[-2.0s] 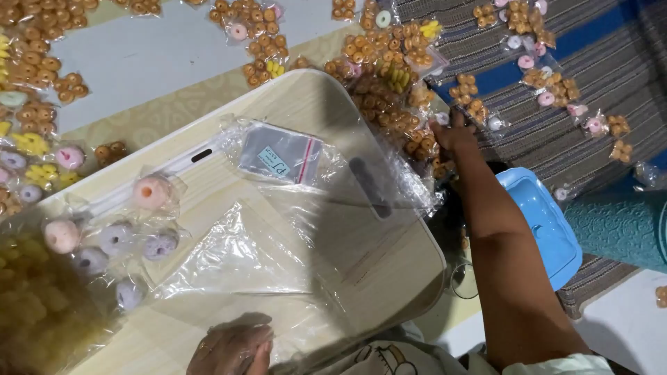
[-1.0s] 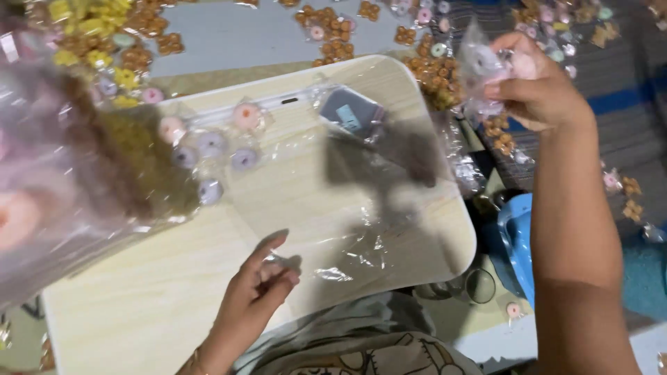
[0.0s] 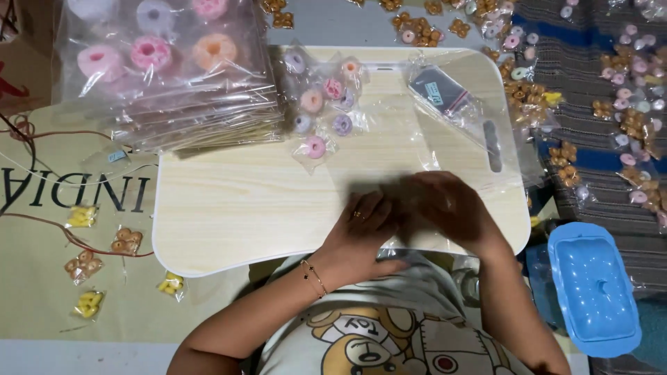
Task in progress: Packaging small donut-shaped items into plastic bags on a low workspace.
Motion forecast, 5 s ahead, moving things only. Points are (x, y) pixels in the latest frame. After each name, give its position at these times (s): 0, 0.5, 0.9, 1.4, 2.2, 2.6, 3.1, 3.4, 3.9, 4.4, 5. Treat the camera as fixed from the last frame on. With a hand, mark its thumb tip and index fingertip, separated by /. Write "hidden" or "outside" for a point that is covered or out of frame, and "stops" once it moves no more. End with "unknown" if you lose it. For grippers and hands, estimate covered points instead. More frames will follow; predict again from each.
large clear plastic bag: (380, 177) (386, 189) (386, 186) (385, 183) (385, 180) (395, 177) (409, 186) (399, 184) (382, 175) (382, 168) (379, 192)
left hand: (405, 264)/(396, 224) (393, 255)/(391, 225) (389, 232)/(384, 228) (387, 227)/(386, 224) (386, 235)/(392, 231) (387, 235)/(392, 231) (372, 228)/(386, 225) (382, 241)/(393, 235) (387, 220)/(380, 222) (386, 208)/(385, 210) (343, 245)/(351, 212)
right hand: (414, 202)/(410, 176) (450, 198)/(447, 184) (424, 230)/(418, 221) (411, 239)/(409, 226) (458, 103)/(477, 77) (466, 110)/(465, 83) (432, 161)/(418, 159) (415, 181)/(400, 163) (418, 174)/(411, 152) (413, 217)/(405, 208) (386, 129)/(379, 114)

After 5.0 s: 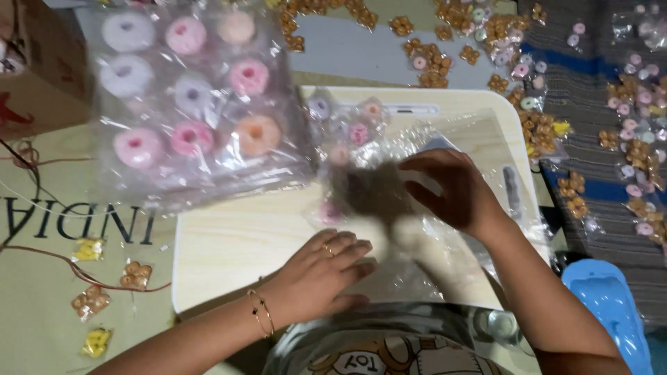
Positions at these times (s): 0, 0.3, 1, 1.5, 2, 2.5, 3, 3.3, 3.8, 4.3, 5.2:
large clear plastic bag: (396, 240) (376, 231) (390, 218) (392, 217) (390, 225) (400, 232) (396, 233) (394, 229) (392, 221) (399, 239) (465, 227)
wrapped speckled purple donut: (350, 188) (350, 188) (350, 188) (350, 188) (350, 188) (350, 188) (350, 188) (350, 188) (350, 188) (350, 188) (377, 203)
left hand: (366, 307)/(372, 269) (327, 265)/(340, 255) (334, 281)/(345, 260) (331, 265)/(347, 248) (336, 279)/(345, 250) (337, 268)/(344, 248) (397, 273)/(402, 248) (399, 269)/(393, 267) (420, 310)/(409, 266) (407, 268)/(403, 241) (408, 267)/(402, 221)
right hand: (406, 186)/(399, 170) (399, 176)/(402, 143) (410, 167)/(410, 142) (402, 172)/(402, 146) (404, 168)/(398, 154) (460, 140)/(457, 127) (489, 243)/(481, 234) (414, 298)/(401, 285) (431, 283)/(427, 271) (429, 281)/(433, 258) (528, 255)/(535, 243)

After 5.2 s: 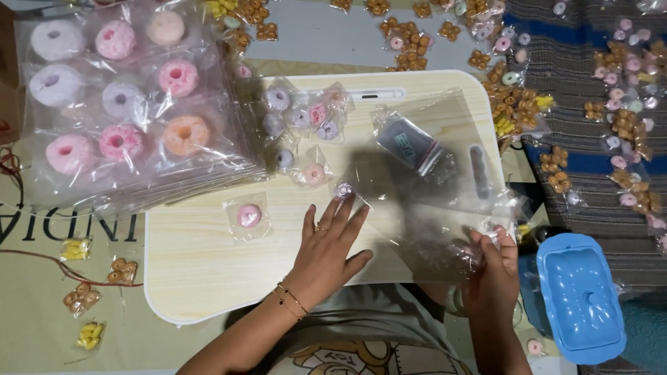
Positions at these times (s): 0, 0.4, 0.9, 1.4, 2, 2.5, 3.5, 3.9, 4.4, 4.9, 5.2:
large clear plastic bag: (427, 214) (424, 220) (441, 217) (389, 218) (384, 216) (387, 215) (373, 229) (372, 217) (371, 218) (390, 228) (386, 228)
wrapped light pink donut: (249, 216) (249, 216) (249, 216) (249, 216) (249, 216) (249, 216) (249, 216) (243, 219) (318, 273) (507, 227) (519, 233)
wrapped speckled purple donut: (345, 192) (344, 189) (343, 185) (287, 208) stops
left hand: (371, 253)/(365, 209) (367, 251)/(357, 206) (375, 241)/(360, 191) (348, 284)/(406, 238) (390, 260)/(391, 221) (417, 303)/(433, 270) (376, 272)/(357, 220) (360, 259)/(360, 219) (378, 254)/(368, 221) (392, 283)/(402, 259) (392, 276)/(401, 258)
right hand: (486, 239)/(496, 226) (457, 252)/(469, 227) (516, 243)/(513, 242) (414, 258)/(417, 259) (398, 257)/(392, 233) (375, 247)/(377, 215) (442, 336)/(424, 318) (255, 256)/(237, 234) (329, 280)/(300, 267) (515, 235)/(516, 212) (531, 243)/(534, 222)

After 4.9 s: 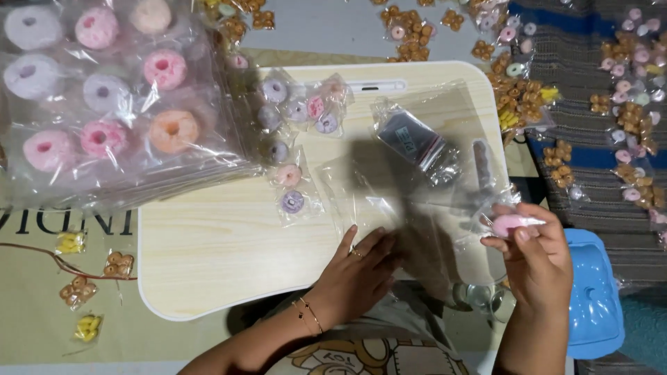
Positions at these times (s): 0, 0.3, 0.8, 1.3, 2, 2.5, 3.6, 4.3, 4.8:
large clear plastic bag: (391, 224) (387, 225) (384, 219) (383, 205) (380, 206) (394, 215) (386, 222) stops
wrapped light pink donut: (511, 224) (524, 231) hidden hidden (388, 236) hidden (366, 187) (371, 164) (372, 153)
left hand: (392, 280)/(403, 256) (393, 274)/(402, 255) (369, 244)/(381, 212) (376, 253)/(376, 214) (299, 185)/(294, 156) (354, 239)/(345, 203) (349, 239)/(333, 199) stops
right hand: (520, 233)/(521, 209) (536, 242)/(540, 220) (409, 293)/(396, 283) (371, 275)/(373, 244) (374, 275)/(371, 240) (402, 277)/(392, 247) (355, 238)/(356, 199) (354, 213)/(361, 170) (351, 211)/(362, 168)

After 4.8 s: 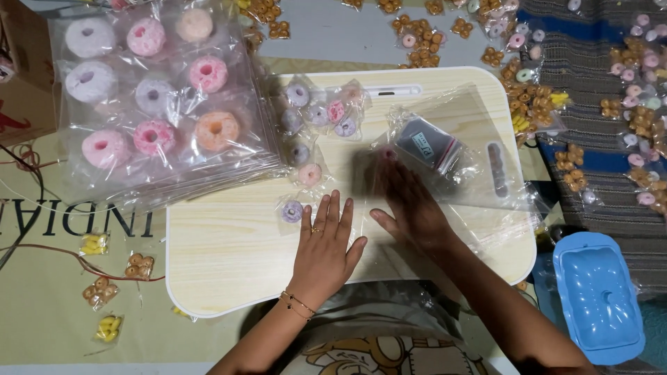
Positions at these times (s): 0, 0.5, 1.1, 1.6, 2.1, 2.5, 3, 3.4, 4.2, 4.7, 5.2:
large clear plastic bag: (401, 219) (402, 220) (398, 221) (391, 215) (390, 211) (392, 207) (390, 209) (388, 208) (394, 212) stops
wrapped peach donut: (352, 94) (352, 94) (352, 94) (352, 94) (352, 94) (352, 94) (348, 92) (400, 98) (423, 223) (387, 223) (388, 241)
wrapped speckled dark pink donut: (336, 111) (336, 111) (336, 111) (336, 111) (336, 111) (331, 129) (336, 142) stops
left hand: (366, 240)/(350, 202) (367, 239)/(349, 202) (365, 240)/(349, 202) (364, 238)/(347, 201) (363, 240)/(347, 200) (367, 247)/(349, 208) (367, 247)/(347, 207) (362, 239)/(347, 200) (364, 230)/(353, 199) (386, 232)/(386, 220) (386, 236)/(389, 227)
right hand: (367, 211)/(378, 170) (372, 218)/(378, 175) (426, 286)/(421, 240) (476, 260)/(480, 264) (382, 99)/(372, 92) (326, 125)/(326, 120) (346, 91)/(355, 90) (404, 104)/(406, 89) (426, 228)/(420, 206) (398, 238)/(400, 226) (409, 232)/(404, 231)

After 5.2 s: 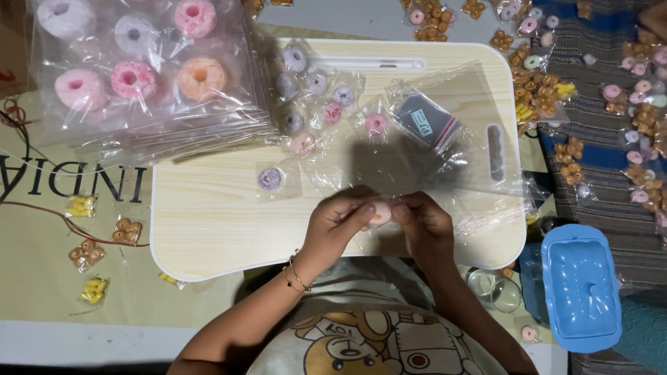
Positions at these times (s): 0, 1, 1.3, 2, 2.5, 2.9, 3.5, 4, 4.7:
wrapped peach donut: (378, 214) (403, 225) (406, 214) (528, 193) (515, 200) hidden hidden hidden (378, 198)
left hand: (377, 207)/(381, 199) (393, 224)/(396, 205) (388, 215)/(391, 192) (411, 261)/(419, 225) (407, 247)/(423, 225) (412, 240)/(429, 213) (418, 244)/(436, 212) (417, 238)/(420, 201) (351, 194)/(344, 157)
right hand: (401, 207)/(395, 206) (398, 215)/(400, 209) (421, 204)/(426, 180) (533, 198)/(550, 177) (519, 208)/(540, 194) (443, 246)/(432, 234) (402, 223)/(393, 218) (400, 242)/(400, 203) (386, 212)/(373, 188)

